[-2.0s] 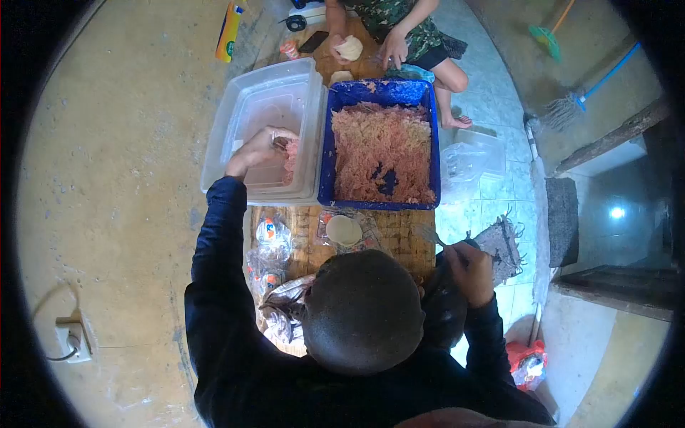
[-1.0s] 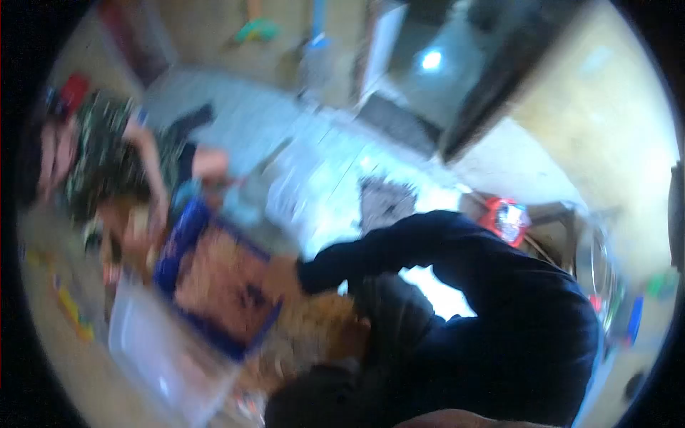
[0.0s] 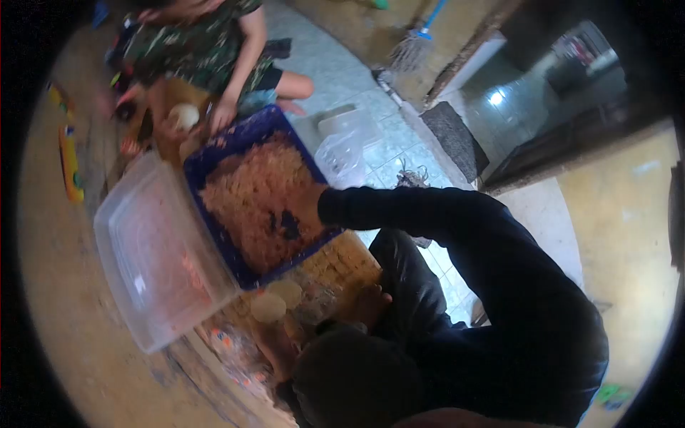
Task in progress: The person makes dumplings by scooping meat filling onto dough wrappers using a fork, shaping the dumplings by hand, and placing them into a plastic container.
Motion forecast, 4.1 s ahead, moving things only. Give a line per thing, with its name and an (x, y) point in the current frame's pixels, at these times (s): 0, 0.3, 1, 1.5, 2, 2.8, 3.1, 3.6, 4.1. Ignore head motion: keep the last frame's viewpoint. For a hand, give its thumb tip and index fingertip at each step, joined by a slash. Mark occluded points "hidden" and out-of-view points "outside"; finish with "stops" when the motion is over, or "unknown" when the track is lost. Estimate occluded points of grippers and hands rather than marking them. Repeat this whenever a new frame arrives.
metal fork: hidden (296, 232) (309, 251) (299, 240) (288, 249) (279, 271) (276, 257) (272, 256) (278, 266)
dough wrapper with meat filling: (268, 307) (278, 293) (246, 284) (274, 304) (264, 305) (261, 283) (275, 315) (272, 307) (264, 280)
left hand: (265, 308)/(255, 296) (280, 311)/(267, 299) (232, 292)/(237, 273) (249, 313)/(253, 296) (244, 314)/(248, 297) (241, 296)/(238, 276) (257, 319)/(261, 301) (248, 318)/(251, 302) (237, 287)/(244, 267)
right hand: (305, 231)/(298, 211) (307, 228)/(304, 227) (331, 246)/(317, 245) (303, 231)/(302, 229) (295, 244)/(292, 241) (295, 270)/(300, 265) (288, 258)/(296, 249) (282, 252)/(293, 246) (290, 263)/(302, 262)

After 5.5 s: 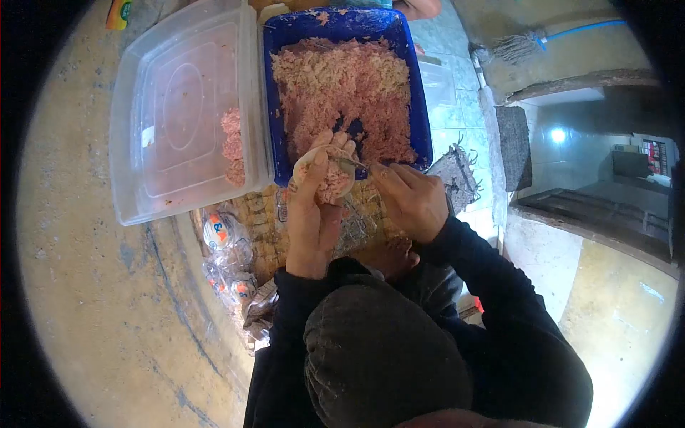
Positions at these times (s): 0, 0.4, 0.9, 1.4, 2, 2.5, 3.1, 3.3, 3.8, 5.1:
metal fork: (352, 163) (414, 139) (372, 178) (365, 181) (381, 193) (367, 189) (363, 196) (383, 191) (359, 180) (361, 185)
dough wrapper with meat filling: (325, 175) (333, 167) (348, 175) (321, 174) (335, 193) (336, 202) (325, 204) (302, 185) (317, 184) (322, 176)
left hand: (318, 154)/(328, 134) (326, 153)/(339, 134) (333, 161)/(358, 141) (306, 168)/(324, 150) (361, 204)/(352, 181) (379, 220)/(370, 180) (363, 214)/(376, 174) (344, 190)/(337, 169) (356, 225)/(356, 172) (355, 187)/(340, 173)
right hand: (382, 189)/(376, 167) (432, 160)/(432, 155) (394, 184)/(395, 184) (386, 191)/(386, 188) (411, 202)/(411, 202) (397, 195)/(397, 195) (388, 205)/(388, 199) (407, 200)/(405, 197) (386, 194)/(388, 192) (382, 191)/(398, 196)

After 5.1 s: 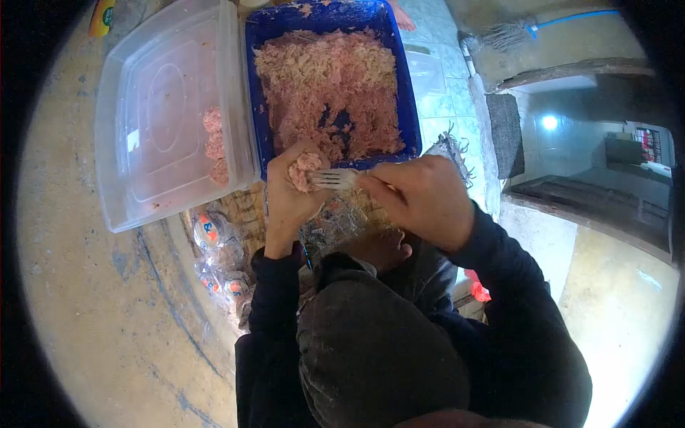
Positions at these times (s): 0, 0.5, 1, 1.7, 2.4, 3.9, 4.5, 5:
metal fork: (346, 179) (361, 170) (439, 147) (353, 185) (363, 190) (465, 145) (426, 144) hidden
dough wrapper with meat filling: (307, 171) (329, 171) (322, 170) (336, 183) (333, 191) (222, 126) (205, 96) (210, 97)
left hand: (341, 181)/(325, 167) (351, 177)/(337, 155) (355, 178)/(347, 156) (370, 193)/(355, 180) (378, 205)/(371, 151) (240, 178)/(222, 95) (204, 111)/(224, 87) (272, 311)/(233, 296)
right hand: (368, 185)/(385, 189) (389, 177)/(386, 177) (470, 175)/(459, 158) (387, 192)/(392, 188) (395, 198)/(395, 185) (498, 180)/(487, 163) (435, 145)/(438, 145) (401, 100)/(391, 79)

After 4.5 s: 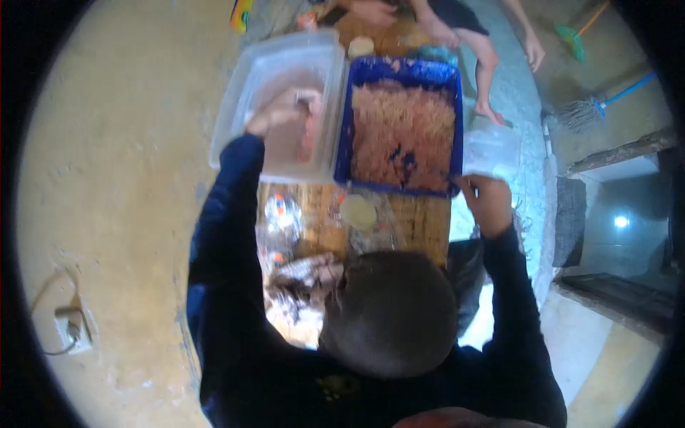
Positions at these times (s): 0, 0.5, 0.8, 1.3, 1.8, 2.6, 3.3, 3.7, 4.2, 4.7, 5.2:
brown cloth rag: (302, 287) (302, 287) (298, 286) (292, 306) (283, 262) (295, 287) (306, 298) (304, 304) (334, 283) (327, 285) (329, 280)
left hand: (308, 116)/(326, 105) (298, 276)/(276, 248) (291, 298)/(272, 276) (263, 309)/(263, 309) (287, 297)/(276, 296) (274, 289)/(278, 280) (284, 288)/(286, 278) (283, 290)/(284, 295) (342, 278)/(302, 276) (339, 283)/(306, 283) (346, 277)/(314, 281)
right hand: (460, 180)/(465, 182) (440, 142)/(435, 126) (388, 83)/(396, 46) (318, 282)/(295, 267) (343, 280)/(326, 266) (397, 279)/(379, 267) (437, 275)/(421, 267) (483, 266)/(459, 271) (568, 286)/(550, 299) (548, 303)/(540, 305) (540, 236)/(530, 238)

